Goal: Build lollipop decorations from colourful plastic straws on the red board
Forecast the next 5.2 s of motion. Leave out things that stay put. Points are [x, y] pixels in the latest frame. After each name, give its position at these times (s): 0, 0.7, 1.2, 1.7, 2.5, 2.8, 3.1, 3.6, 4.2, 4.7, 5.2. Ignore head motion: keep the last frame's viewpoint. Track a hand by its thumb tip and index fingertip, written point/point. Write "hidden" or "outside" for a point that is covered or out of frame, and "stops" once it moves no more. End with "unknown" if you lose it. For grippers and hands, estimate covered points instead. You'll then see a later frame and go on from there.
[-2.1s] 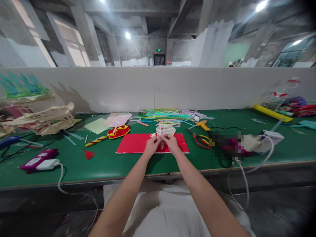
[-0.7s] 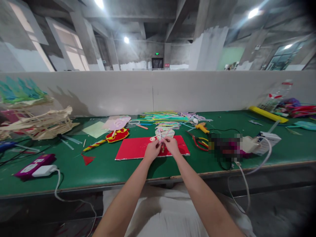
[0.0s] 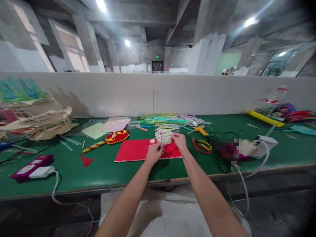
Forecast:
left hand: [163, 146]/[162, 149] [163, 146]/[162, 150] [160, 142]/[159, 143] [160, 145]/[159, 148] [162, 147]/[162, 150] [163, 147]/[162, 150] [163, 147]/[162, 150] [160, 142]/[160, 143] [163, 144]/[164, 144] [159, 142]/[160, 141] [159, 142]/[159, 142]
right hand: [171, 134]/[170, 137] [175, 132]/[174, 133] [174, 133]/[170, 135] [162, 139]/[161, 146] unknown

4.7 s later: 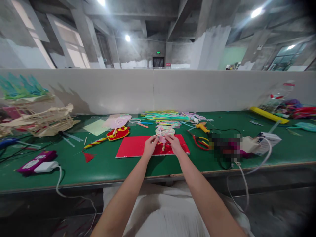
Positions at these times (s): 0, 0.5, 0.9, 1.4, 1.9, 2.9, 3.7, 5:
pink coiled straw: [160, 137] [161, 137] [162, 138] [167, 138] [170, 139] [170, 140] hidden hidden
cream straw: hidden hidden hidden hidden hidden [150, 127] [147, 118] [160, 135]
left hand: [159, 138]/[160, 137] [159, 138]/[159, 139] [162, 140]/[162, 142] [147, 138]/[148, 138] [149, 139]/[150, 137] [148, 134]/[149, 134] [142, 124]/[143, 122] [159, 140]/[159, 140]
right hand: [166, 136]/[164, 137] [167, 136]/[165, 136] [166, 136]/[165, 136] [171, 134]/[169, 136] [174, 136]/[176, 133] [175, 136]/[175, 133] [161, 142]/[157, 140] [164, 137]/[162, 140]

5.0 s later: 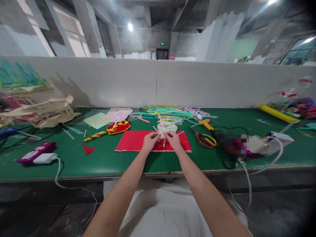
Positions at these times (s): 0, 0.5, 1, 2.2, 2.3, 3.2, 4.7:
right hand: [165, 133]/[164, 136] [165, 133]/[164, 136] [161, 137]/[162, 139] [164, 134]/[163, 137] [164, 134]/[164, 137] [160, 139]/[161, 140] [163, 136]/[162, 136]

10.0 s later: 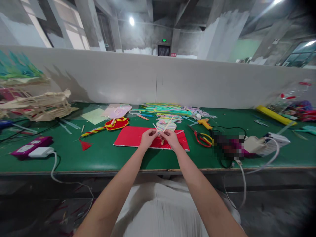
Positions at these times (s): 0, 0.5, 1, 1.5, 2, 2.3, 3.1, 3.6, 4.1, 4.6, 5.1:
cream straw: [160, 132] [160, 132] [160, 133] [160, 133] [160, 133] [161, 133] [160, 134] [161, 133] [161, 134] [163, 137] [165, 139]
left hand: [158, 133]/[158, 132] [159, 133]/[158, 133] [159, 134]/[159, 134] [158, 133]/[159, 135] [159, 133]/[160, 136] [159, 134]/[159, 138] [161, 135]/[159, 139] [162, 135]/[160, 139] [163, 136]/[162, 140] [164, 139]/[163, 143] [166, 142]/[164, 145]
right hand: [162, 133]/[162, 134] [162, 133]/[162, 134] [163, 132]/[162, 134] [162, 132]/[163, 134] [163, 133]/[163, 134] [162, 133]/[163, 135] [163, 132]/[164, 135] [164, 132]/[165, 135] [165, 131]/[167, 134] [170, 128]/[170, 132] [176, 127]/[176, 130]

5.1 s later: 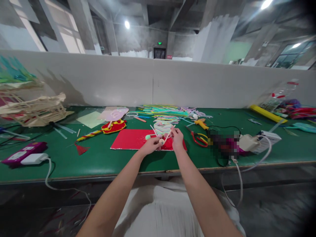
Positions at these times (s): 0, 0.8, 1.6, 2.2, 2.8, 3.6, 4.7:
cream straw: [162, 141] [163, 142] [158, 134] [158, 135] [159, 134] [168, 129] [169, 127]
left hand: [163, 144]/[162, 146] [164, 145]/[161, 148] [159, 136]/[158, 139] [159, 137]/[159, 139] [156, 135]/[157, 136] [149, 137]/[147, 137] [159, 129]/[161, 128]
right hand: [173, 128]/[173, 132] [176, 127]/[176, 131] [161, 133]/[161, 133] [160, 134]/[160, 134] [162, 133]/[161, 134] [173, 129]/[171, 131] [174, 128]/[173, 131]

